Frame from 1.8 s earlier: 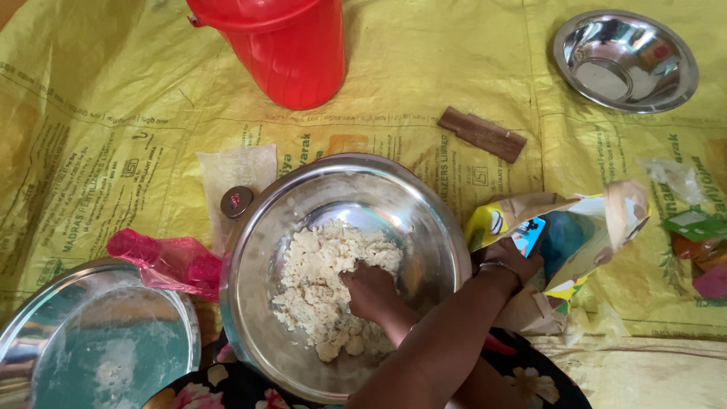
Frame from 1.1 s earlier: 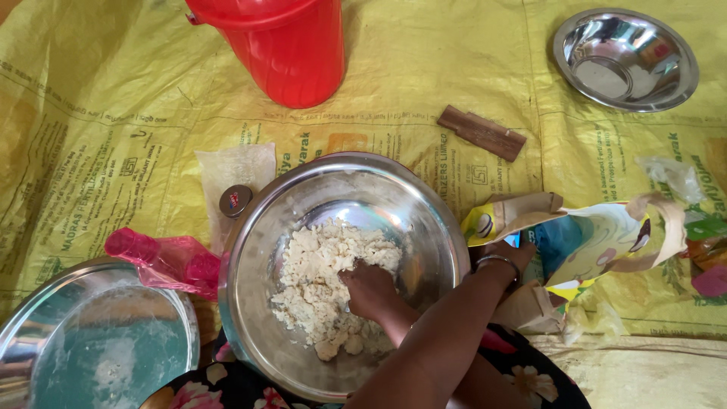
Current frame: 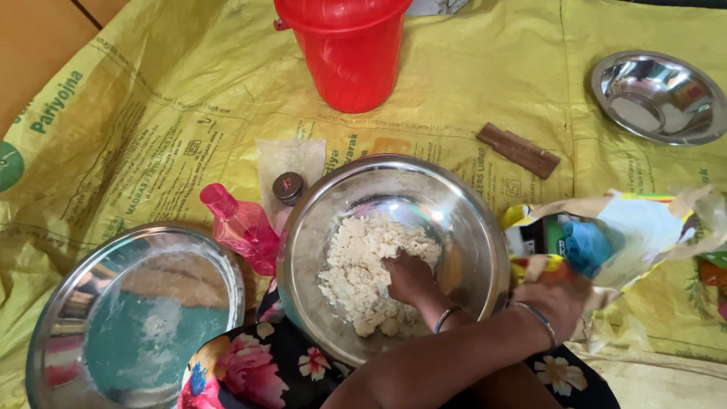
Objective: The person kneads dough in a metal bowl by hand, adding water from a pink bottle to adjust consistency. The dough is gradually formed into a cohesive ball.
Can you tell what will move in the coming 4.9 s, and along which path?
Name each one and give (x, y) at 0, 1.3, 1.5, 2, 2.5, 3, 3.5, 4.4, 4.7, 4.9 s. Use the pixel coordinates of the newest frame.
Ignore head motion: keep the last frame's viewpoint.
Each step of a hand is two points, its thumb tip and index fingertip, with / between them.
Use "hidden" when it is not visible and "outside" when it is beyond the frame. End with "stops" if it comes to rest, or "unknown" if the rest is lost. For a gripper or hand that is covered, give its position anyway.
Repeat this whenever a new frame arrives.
pink plastic bottle: (243, 229) (254, 213) (251, 214) (236, 198) (251, 215) (269, 226) (274, 221) (270, 219) (282, 217) (282, 217)
dough: (373, 273) (382, 267) (380, 268) (371, 272) (357, 275) stops
printed shopping bag: (596, 252) (556, 249) stops
left hand: (569, 313)/(575, 294) (280, 212)/(209, 204) (279, 216)/(211, 214) (265, 207)/(209, 202) (278, 221)/(223, 194) (290, 239)/(272, 200) (291, 229)/(302, 201) (288, 224)/(303, 199) (299, 226)/(282, 193) (305, 227)/(268, 190)
right hand: (398, 282)/(385, 264) (421, 249)/(417, 215) (424, 248)/(418, 207) (410, 251)/(409, 209) (431, 234)/(423, 210) (409, 224)/(402, 230) (405, 206)/(399, 209) (402, 210)/(394, 211) (397, 212)/(391, 218) (400, 230)/(395, 240)

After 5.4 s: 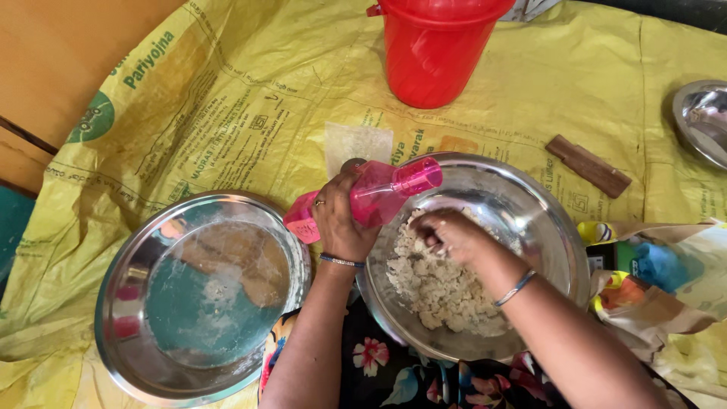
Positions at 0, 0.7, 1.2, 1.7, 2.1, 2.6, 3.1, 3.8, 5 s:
pink plastic bottle: (361, 199) (364, 204) (371, 210) (369, 209) (366, 210) (366, 208) (368, 208) (310, 174) (306, 186)
left hand: (378, 211)/(356, 172) (378, 219)/(375, 180) (390, 224)/(398, 195) (382, 217)/(404, 198) (384, 218)/(405, 200) (382, 220)/(407, 201) (383, 221)/(400, 196) (336, 189)/(283, 173) (330, 185)/(270, 168)
right hand: (420, 222)/(418, 232) (480, 248)/(464, 233) (465, 244)/(455, 236) (470, 232)/(460, 231) (470, 235)/(459, 234) (468, 234)/(458, 235) (472, 233)/(464, 235) (459, 245)/(454, 250) (435, 257)/(449, 279)

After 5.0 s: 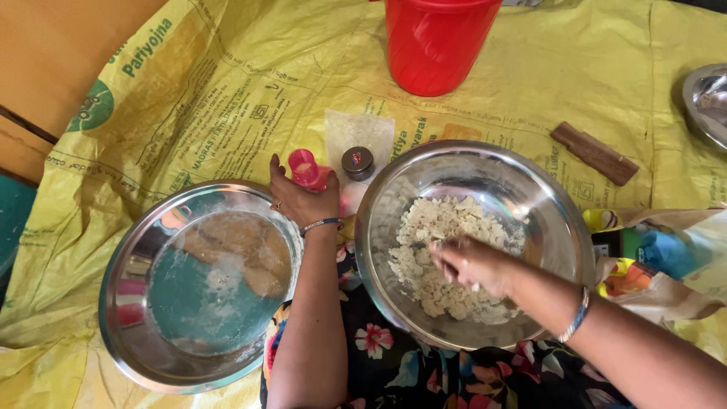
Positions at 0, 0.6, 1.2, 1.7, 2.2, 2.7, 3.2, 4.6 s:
pink plastic bottle: (309, 176) (308, 178) (316, 183) (312, 196) stops
dough: (449, 257) (449, 257) (449, 257) (438, 246) (444, 251) (440, 234) (439, 245) (439, 242)
left hand: (333, 175)/(272, 157) (329, 165)/(305, 166) (335, 167)/(301, 155) (375, 183)/(362, 162) (373, 217)/(360, 192) (375, 220)/(359, 188) (375, 217)/(362, 188) (367, 221)/(357, 189)
right hand: (438, 247)/(452, 270) (509, 258)/(511, 258) (514, 291)/(517, 290) (480, 248)/(479, 246) (468, 203)/(477, 209) (404, 264)/(389, 238) (412, 232)/(420, 220) (406, 286)/(407, 248)

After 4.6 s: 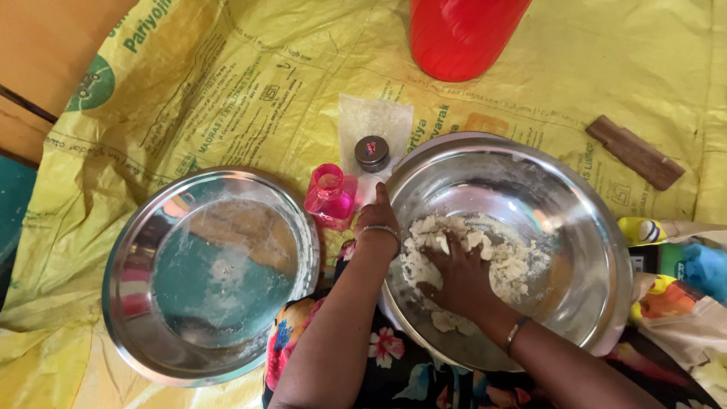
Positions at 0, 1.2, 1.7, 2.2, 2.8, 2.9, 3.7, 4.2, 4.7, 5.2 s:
dough: (470, 264) (468, 254) (468, 267) (467, 271) (476, 274) (473, 275) (480, 261) (479, 265) (484, 259) (475, 249)
left hand: (385, 217)/(375, 182) (386, 223)/(371, 183) (388, 223)/(375, 202) (389, 224)/(377, 204) (391, 227)/(376, 205) (392, 226)/(376, 204) (402, 244)/(375, 206) (401, 230)/(375, 209) (405, 241)/(379, 208) (401, 243)/(375, 208)
right hand: (423, 289)/(425, 249) (438, 298)/(442, 256) (484, 230)/(485, 230) (406, 238)/(406, 231) (489, 232)/(487, 229) (478, 245)/(480, 233) (455, 225)/(456, 206) (448, 247)/(455, 215) (452, 307)/(452, 271) (458, 240)/(458, 209)

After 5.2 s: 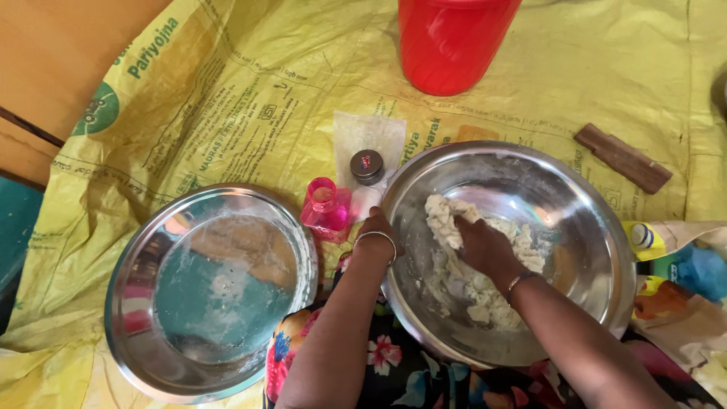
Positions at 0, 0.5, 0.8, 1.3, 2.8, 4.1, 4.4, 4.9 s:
dough: (475, 256) (478, 258) (480, 272) (524, 270) (477, 275) (475, 251) (474, 245) (470, 267)
left hand: (402, 253)/(375, 219) (402, 236)/(375, 221) (403, 235)/(377, 220) (405, 225)/(385, 210) (405, 245)/(375, 222) (401, 252)/(371, 223) (403, 238)/(372, 221) (399, 236)/(371, 217)
right hand: (458, 247)/(456, 217) (458, 264)/(454, 227) (506, 315)/(467, 291) (555, 310)/(562, 298) (472, 234)/(484, 215) (473, 245)/(479, 215) (470, 237)/(484, 209) (458, 296)/(461, 256)

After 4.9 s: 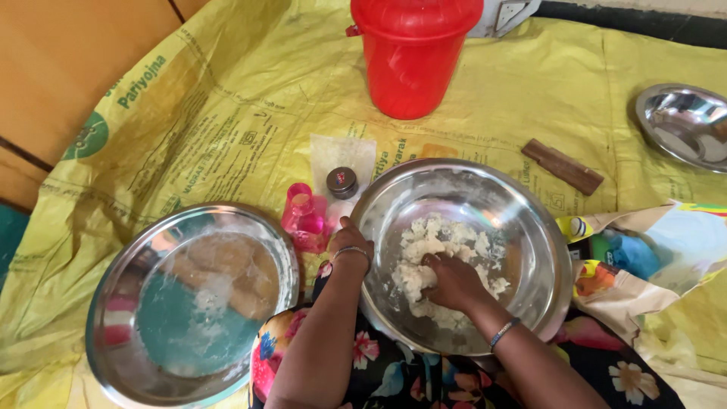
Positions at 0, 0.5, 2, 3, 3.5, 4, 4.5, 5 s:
dough: (435, 265) (441, 255) (431, 265) (431, 249) (435, 252) (437, 275) (442, 277) (433, 273)
left hand: (372, 241)/(345, 225) (368, 238)/(339, 208) (373, 237)/(346, 220) (375, 241)/(345, 222) (372, 236)/(342, 222) (367, 239)/(347, 200) stops
right hand: (426, 292)/(427, 255) (450, 301)/(427, 287) (415, 237)/(431, 231) (431, 249)/(429, 226) (419, 256)/(434, 232) (431, 249)/(420, 246) (458, 241)/(461, 236) (436, 334)/(466, 290)

